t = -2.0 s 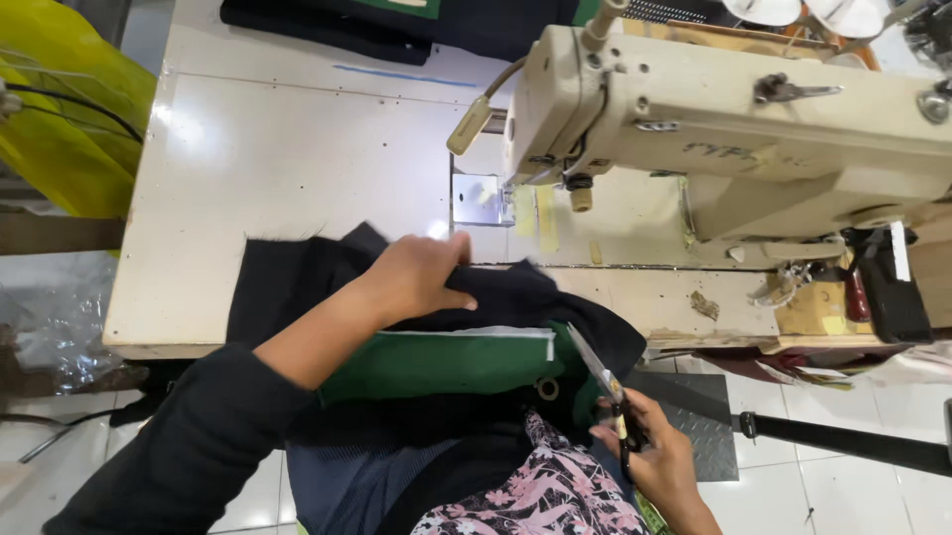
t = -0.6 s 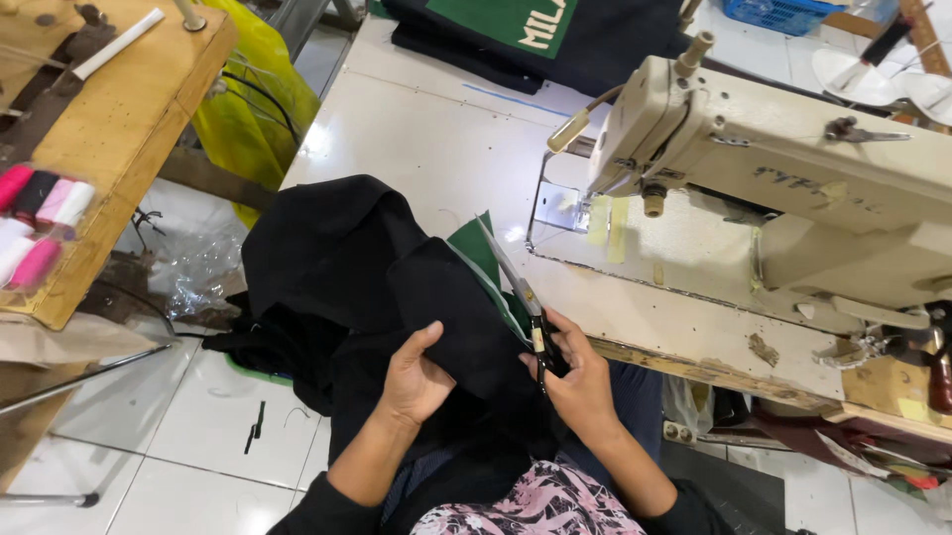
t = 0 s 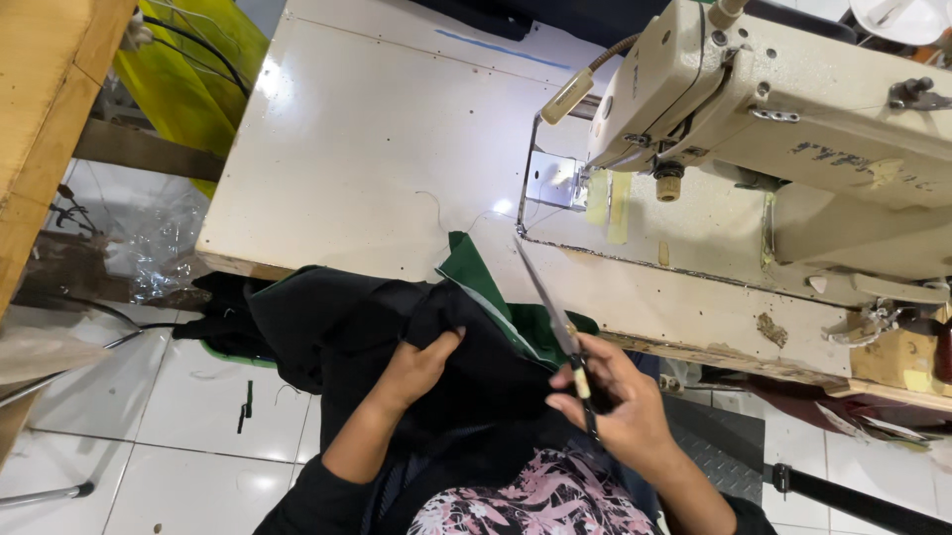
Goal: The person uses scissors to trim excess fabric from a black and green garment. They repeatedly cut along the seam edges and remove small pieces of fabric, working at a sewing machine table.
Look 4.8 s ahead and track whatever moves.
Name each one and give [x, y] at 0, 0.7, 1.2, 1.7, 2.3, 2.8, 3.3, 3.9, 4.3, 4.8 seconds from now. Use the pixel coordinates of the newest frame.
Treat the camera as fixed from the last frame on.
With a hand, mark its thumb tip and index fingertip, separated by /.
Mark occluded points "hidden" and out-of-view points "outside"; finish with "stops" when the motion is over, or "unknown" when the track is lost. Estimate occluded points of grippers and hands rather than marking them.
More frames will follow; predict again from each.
black and green garment: [424, 334] [422, 348] [425, 363] [440, 335] [427, 321] [430, 323] [434, 329] [439, 332] [440, 329] [445, 339]
large black-handled scissors: [574, 357] [456, 329] [468, 353] [624, 441] [610, 417] [607, 413] [587, 406] [577, 412] stops
left hand: [459, 327]/[456, 337] [509, 331]/[523, 338] [461, 335]/[471, 329] [496, 334]/[487, 320] [479, 332]/[473, 308] [480, 353]/[477, 329] [484, 347]/[494, 335] [476, 331]/[472, 317] [471, 337]/[470, 330] [425, 347]/[391, 348]
right hand: [549, 405]/[571, 337] [511, 359]/[494, 312] [519, 404]/[499, 341] [636, 502]/[611, 437] [633, 475]/[592, 410] [640, 468]/[588, 413] [611, 459]/[565, 400] [590, 474]/[565, 396] [612, 466]/[559, 405] [598, 471]/[563, 405]

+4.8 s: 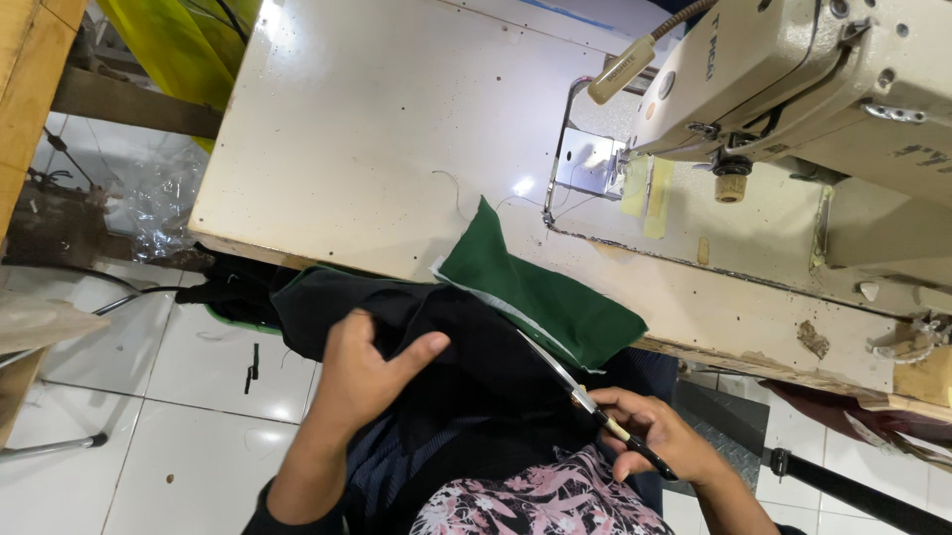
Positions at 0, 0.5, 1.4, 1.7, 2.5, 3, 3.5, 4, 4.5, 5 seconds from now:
black and green garment: [461, 330] [454, 324] [464, 356] stops
left hand: [440, 339]/[403, 336] [442, 343]/[391, 370] [464, 332]/[484, 289] [440, 335]/[458, 337] [417, 342]/[429, 356] [420, 342]/[435, 357] [414, 346]/[427, 361] [424, 351]/[428, 367] [425, 350]/[434, 365] [424, 348]/[437, 365]
right hand: [614, 474]/[579, 400] [618, 465]/[582, 392] [629, 474]/[595, 400] [628, 482]/[594, 405] [632, 484]/[593, 415] [630, 483]/[585, 414] [634, 487]/[578, 414] [638, 488]/[580, 415] [648, 489]/[582, 420] [627, 485]/[582, 416]

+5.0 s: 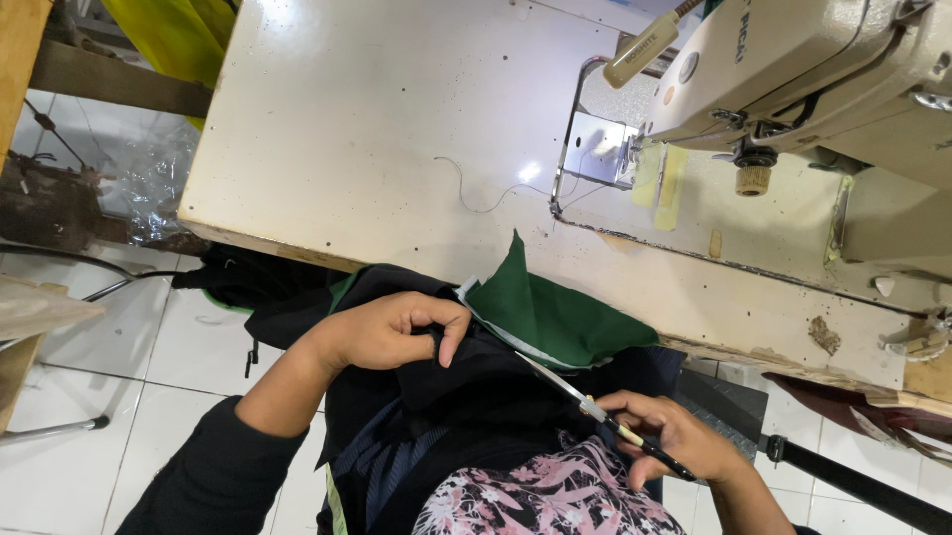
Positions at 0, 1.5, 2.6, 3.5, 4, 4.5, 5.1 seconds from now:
black and green garment: [470, 357] [476, 365] [471, 369] [472, 369] [472, 368] [496, 344] [546, 345]
large black-handled scissors: [607, 421] [601, 419] [601, 410] [600, 407] [641, 422] [738, 228] [740, 218]
left hand: [428, 345]/[441, 364] [434, 356]/[453, 364] [451, 346]/[474, 357] [448, 341]/[474, 354] [441, 339]/[465, 355] [481, 314]/[425, 323] [546, 313]/[528, 302]
right hand: [634, 483]/[588, 411] [654, 488]/[586, 418] [627, 487]/[589, 394] [612, 471]/[584, 397] [667, 484]/[629, 414] [707, 268]/[733, 207] [839, 257]/[821, 231]

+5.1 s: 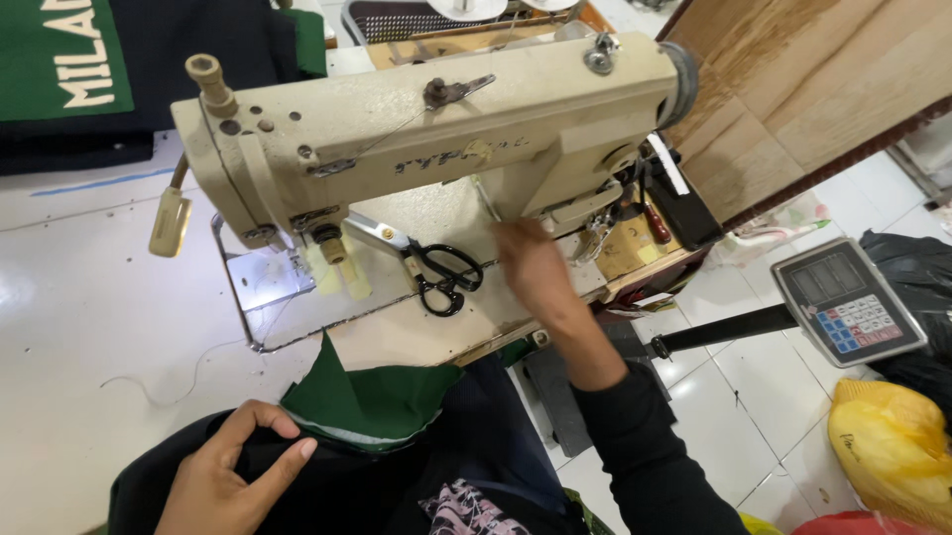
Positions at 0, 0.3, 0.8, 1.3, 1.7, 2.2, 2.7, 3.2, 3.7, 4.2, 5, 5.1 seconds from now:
black and green garment: [327, 468] [276, 501] [255, 532] outside outside outside outside outside outside outside [246, 534] [220, 521]
small metal thread snips on a white cord: [595, 235] [609, 234] [630, 234] [504, 402] [391, 473] [366, 444] [359, 440] [364, 434] [357, 435] [356, 433] [341, 413] [308, 388]
left hand: [307, 442]/[287, 445] [294, 447]/[300, 403] [285, 468]/[299, 398] [288, 472]/[304, 402] [288, 460]/[293, 419] [288, 460]/[298, 403] [289, 461]/[301, 399] [293, 459]/[299, 390] [297, 462]/[303, 390] [296, 459]/[301, 387] [299, 418]/[277, 427] [266, 396]/[245, 377]
right hand: [507, 235]/[484, 226] [588, 228]/[591, 228] [640, 240]/[641, 221] [486, 378]/[468, 350] [419, 479]/[362, 435] [383, 443]/[384, 441] [373, 431]/[389, 442] [376, 421]/[378, 426] [369, 423]/[375, 424] [370, 424]/[376, 423] [359, 407]/[365, 406] [329, 382]/[337, 381]

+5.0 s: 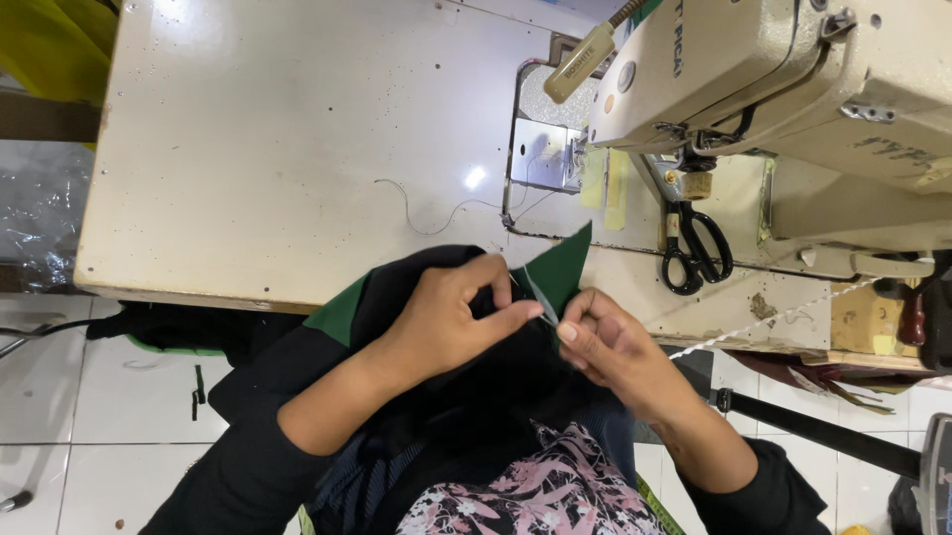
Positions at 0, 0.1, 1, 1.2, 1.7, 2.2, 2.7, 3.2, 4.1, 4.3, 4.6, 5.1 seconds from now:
black and green garment: [446, 383] [438, 363] [441, 258] [439, 261] [436, 263] [437, 265] [437, 266] [435, 265] [435, 282] [452, 326] [445, 354] [479, 360]
small metal thread snips on a white cord: [556, 325] [551, 289] [547, 229] [548, 231] [550, 239] [551, 236] [551, 238] [548, 242] [626, 297] [592, 307] [516, 285] [544, 295]
left hand: [535, 313]/[504, 306] [524, 277]/[509, 245] [517, 203]/[523, 171] [516, 207]/[523, 172] [516, 211]/[523, 175] [519, 214]/[526, 172] [518, 215]/[527, 174] [518, 214]/[531, 176] [514, 227]/[521, 192] [487, 271]/[487, 247] [467, 320]/[472, 314] [488, 323]/[492, 307]
right hand: [564, 326]/[562, 326] [560, 291]/[557, 291] [552, 223]/[548, 230] [554, 226]/[550, 233] [555, 234]/[555, 238] [557, 232]/[553, 231] [556, 234]/[551, 233] [555, 238]/[552, 238] [598, 303]/[606, 272] [563, 305]/[572, 280] [502, 286]/[499, 275] [513, 296]/[527, 286]

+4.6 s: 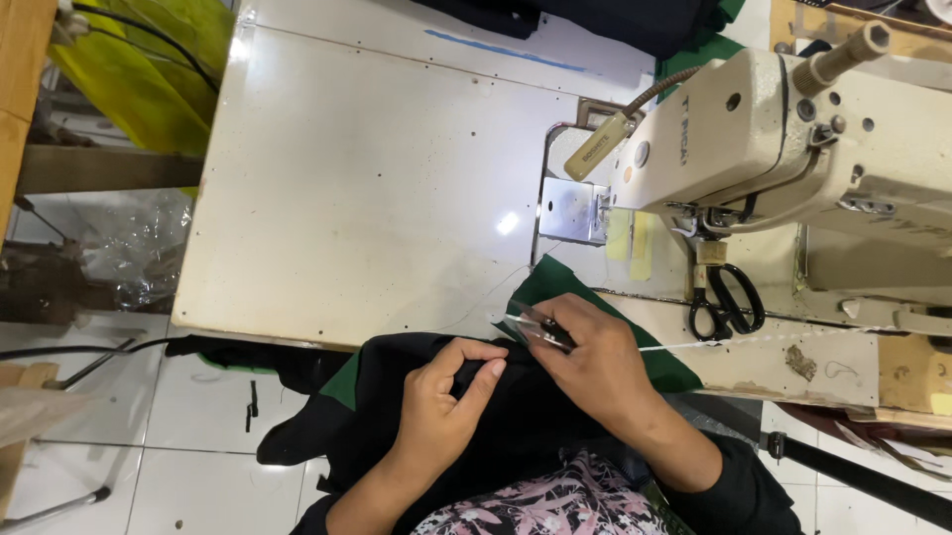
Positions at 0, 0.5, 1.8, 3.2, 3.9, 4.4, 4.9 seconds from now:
black and green garment: [476, 394] [507, 400] [513, 413] [503, 408] stops
small metal thread snips on a white cord: [544, 330] [570, 340] [572, 415] [562, 402] [567, 409] [562, 400] [559, 395]
left hand: [496, 363]/[502, 357] [516, 366]/[521, 350] [516, 378]/[526, 354] [515, 390]/[530, 366] [512, 390]/[518, 359] stops
right hand: [531, 330]/[529, 319] [541, 340]/[555, 331] [583, 407]/[550, 424] [567, 399]/[549, 414] [570, 396]/[548, 418] [567, 396]/[547, 413] [564, 393]/[550, 410]

